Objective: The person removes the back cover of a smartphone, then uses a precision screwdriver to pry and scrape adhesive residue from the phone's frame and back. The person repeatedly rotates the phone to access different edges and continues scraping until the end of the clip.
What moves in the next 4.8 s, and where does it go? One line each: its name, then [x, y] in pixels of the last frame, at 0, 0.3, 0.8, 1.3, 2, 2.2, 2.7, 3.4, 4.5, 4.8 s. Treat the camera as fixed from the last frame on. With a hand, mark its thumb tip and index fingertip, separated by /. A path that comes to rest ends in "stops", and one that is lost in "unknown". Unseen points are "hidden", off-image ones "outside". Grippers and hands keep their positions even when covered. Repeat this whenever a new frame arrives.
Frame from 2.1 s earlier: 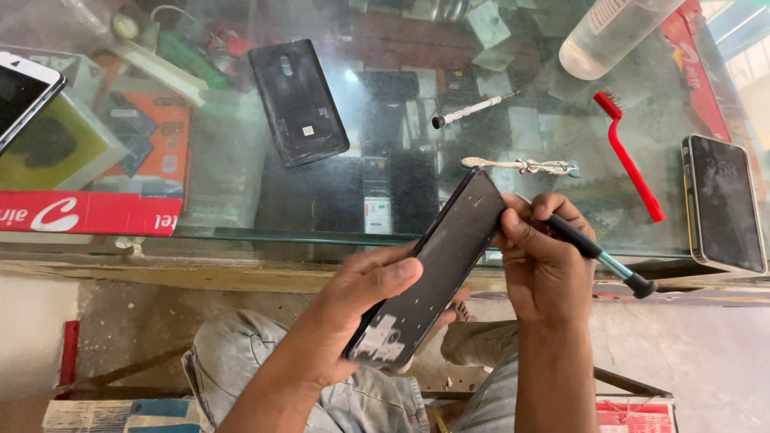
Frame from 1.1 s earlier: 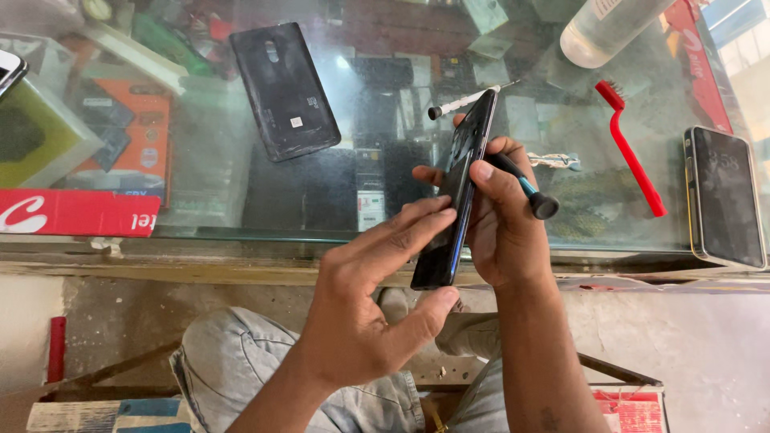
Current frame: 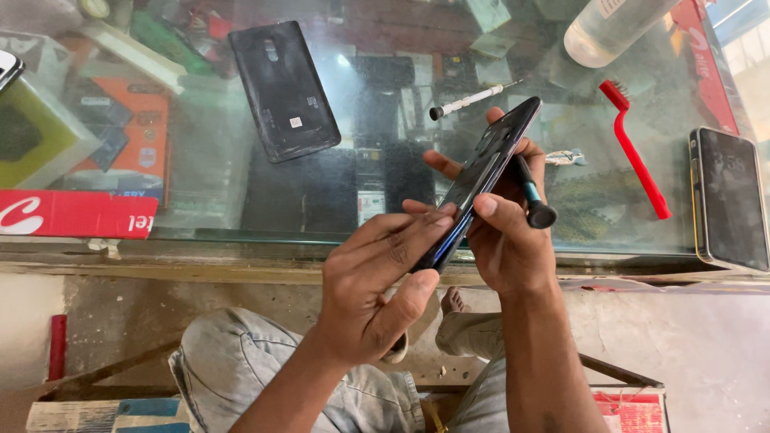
black smartphone with blue frame: [478, 184] [488, 183] [474, 161] [443, 181] [449, 181] [449, 174] [440, 168] [403, 164] [364, 159] [360, 159]
black and teal precision screwdriver: [527, 183] [530, 187] [510, 180] [485, 228] [475, 249] [479, 250] [515, 276] [507, 254] [522, 237] [525, 232]
white toothbrush: [551, 158] [551, 158] [551, 158] [570, 162] [554, 170] stops
left hand: [429, 268]/[445, 218] [443, 267]/[455, 216] [403, 225]/[382, 185] [394, 208]/[407, 179] [443, 240]/[444, 196] [445, 218]/[444, 173] [435, 205]/[426, 116] [444, 279]/[458, 114] [426, 183]/[418, 111] [430, 182]/[413, 120]
right hand: [478, 204]/[503, 139] [484, 218]/[512, 129] [471, 176]/[495, 145] [444, 189]/[511, 188] [464, 190]/[491, 186] [466, 188]/[496, 200] [487, 221]/[508, 217] [468, 222]/[478, 216] [474, 190]/[493, 200] [473, 185]/[491, 197]

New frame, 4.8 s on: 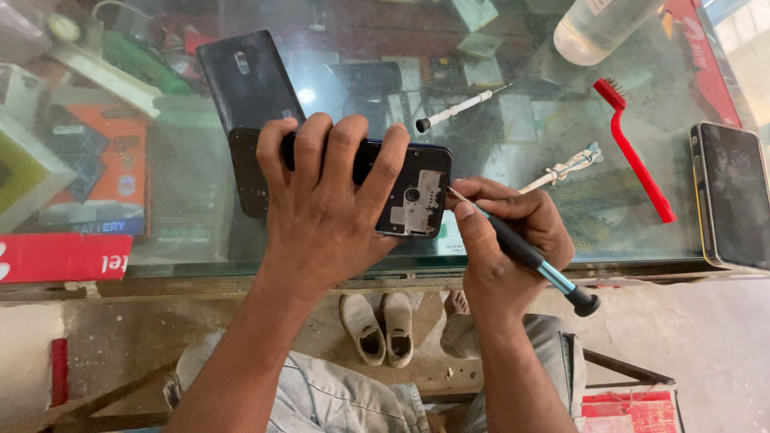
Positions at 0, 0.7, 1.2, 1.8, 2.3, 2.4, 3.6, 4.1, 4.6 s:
black smartphone with blue frame: [343, 180] [353, 184] [335, 196] [319, 196] [314, 197] [312, 198] [311, 204] [338, 163] [364, 142]
black and teal precision screwdriver: [522, 249] [523, 243] [509, 256] [508, 271] [509, 268] [509, 268] [500, 290] [529, 257] [501, 239]
left hand: [419, 198]/[396, 137] [414, 202]/[411, 144] [394, 206]/[404, 167] [390, 185]/[384, 149] [388, 184]/[376, 148] [391, 185]/[377, 152] [391, 195]/[370, 169] [404, 147]/[347, 92] [423, 137]/[362, 82]
right hand: [464, 201]/[484, 212] [465, 206]/[485, 213] [449, 216]/[474, 224] [448, 235]/[465, 236] [446, 233]/[462, 233] [447, 235]/[461, 235] [426, 242]/[452, 248] [473, 216]/[489, 211] [472, 215]/[489, 202]

